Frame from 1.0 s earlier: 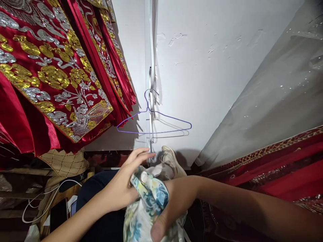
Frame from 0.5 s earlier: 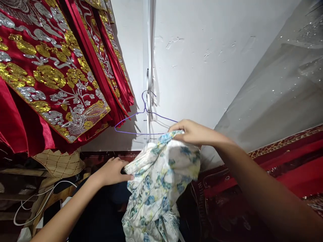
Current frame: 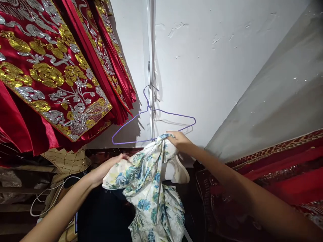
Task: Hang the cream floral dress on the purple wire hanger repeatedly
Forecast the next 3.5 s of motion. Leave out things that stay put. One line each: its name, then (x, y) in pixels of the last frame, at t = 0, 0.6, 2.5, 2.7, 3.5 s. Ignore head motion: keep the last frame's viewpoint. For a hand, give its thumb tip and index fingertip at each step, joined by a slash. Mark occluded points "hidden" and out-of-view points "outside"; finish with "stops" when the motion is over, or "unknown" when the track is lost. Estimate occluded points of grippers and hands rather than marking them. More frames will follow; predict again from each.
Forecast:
cream floral dress: (151, 185) (155, 185) (160, 169) stops
purple wire hanger: (152, 120) (159, 120) (151, 110) (150, 110) (146, 107)
left hand: (124, 159)/(130, 164) (119, 158)/(115, 156) (127, 129)/(132, 129) (128, 126)/(130, 126) (125, 121)/(123, 128)
right hand: (168, 139)/(171, 143) (176, 141)/(183, 144) (208, 111)/(201, 113) (206, 127)/(201, 128) (201, 117)/(199, 117)

